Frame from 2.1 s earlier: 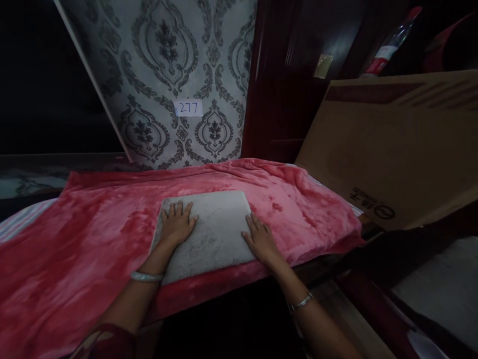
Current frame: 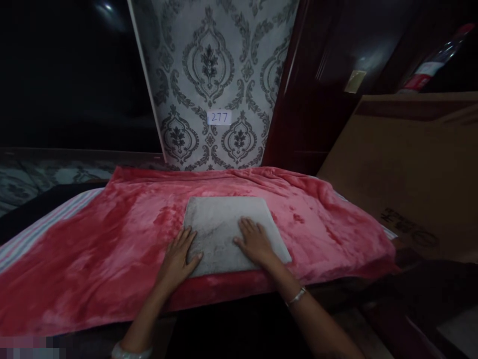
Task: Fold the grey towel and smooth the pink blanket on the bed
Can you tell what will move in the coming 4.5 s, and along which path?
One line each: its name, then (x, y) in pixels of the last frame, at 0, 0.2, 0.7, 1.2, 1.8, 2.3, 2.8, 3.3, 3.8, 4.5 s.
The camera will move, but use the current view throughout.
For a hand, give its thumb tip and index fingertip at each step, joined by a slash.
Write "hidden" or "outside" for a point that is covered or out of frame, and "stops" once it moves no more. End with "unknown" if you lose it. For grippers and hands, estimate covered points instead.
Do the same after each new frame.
left hand: (199, 252)/(196, 233) (198, 252)/(196, 233) (212, 213)/(210, 203) (213, 214)/(210, 203) (214, 216)/(210, 204) (221, 224)/(222, 211) (205, 212)/(201, 203) (205, 212)/(204, 203) (205, 212)/(204, 202) (202, 232)/(201, 220)
right hand: (234, 239)/(237, 223) (260, 235)/(266, 221) (224, 216)/(224, 204) (256, 206)/(262, 197) (231, 217)/(231, 205) (232, 217)/(231, 205) (231, 216)/(231, 205) (224, 210)/(226, 201) (244, 220)/(246, 207) (261, 247)/(263, 230)

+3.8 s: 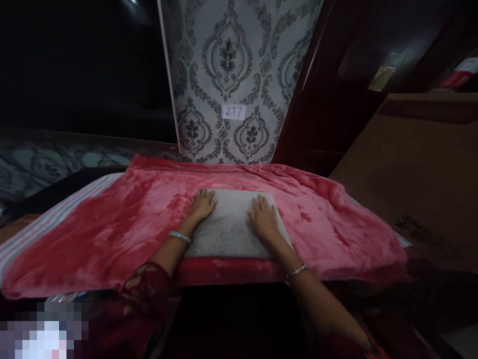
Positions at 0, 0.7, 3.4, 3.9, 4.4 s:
folded grey towel: (235, 221) (235, 221) (243, 206) (239, 223) (233, 226)
left hand: (214, 201)/(212, 192) (210, 219)/(209, 208) (206, 173)/(205, 164) (206, 209)/(206, 203) (206, 210)/(204, 200)
right hand: (251, 211)/(253, 200) (265, 238)/(268, 223) (286, 199)/(282, 200) (266, 239)/(268, 235) (260, 249)/(257, 244)

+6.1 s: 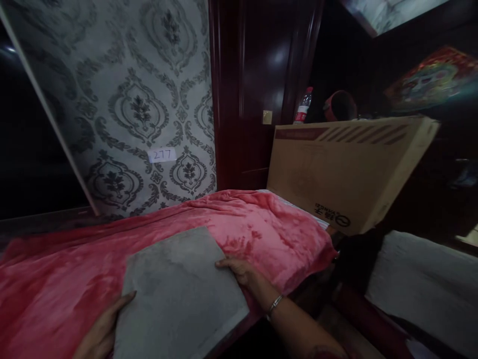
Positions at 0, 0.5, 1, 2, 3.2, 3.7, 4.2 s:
folded grey towel: (179, 295) (187, 271) (325, 271) outside outside outside outside
right hand: (218, 265)/(212, 261) (220, 272)/(210, 255) (400, 285)/(362, 237) outside outside unknown

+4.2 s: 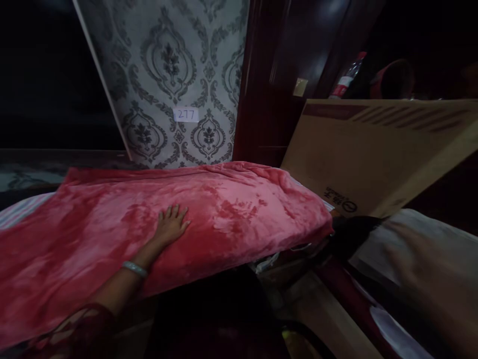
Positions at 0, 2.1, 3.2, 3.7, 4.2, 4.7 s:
pink plush blanket: (164, 229) hidden (171, 220) stops

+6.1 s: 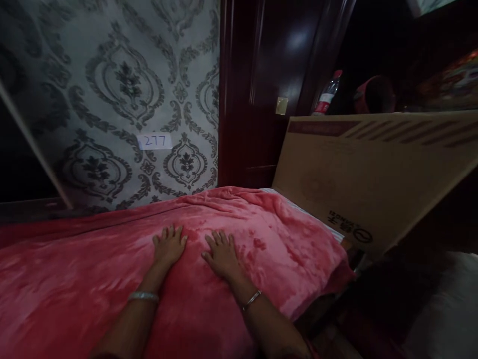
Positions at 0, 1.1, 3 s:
pink plush blanket: (157, 279) (182, 254) hidden
right hand: (202, 253)/(206, 237) (260, 197)/(259, 195) unknown

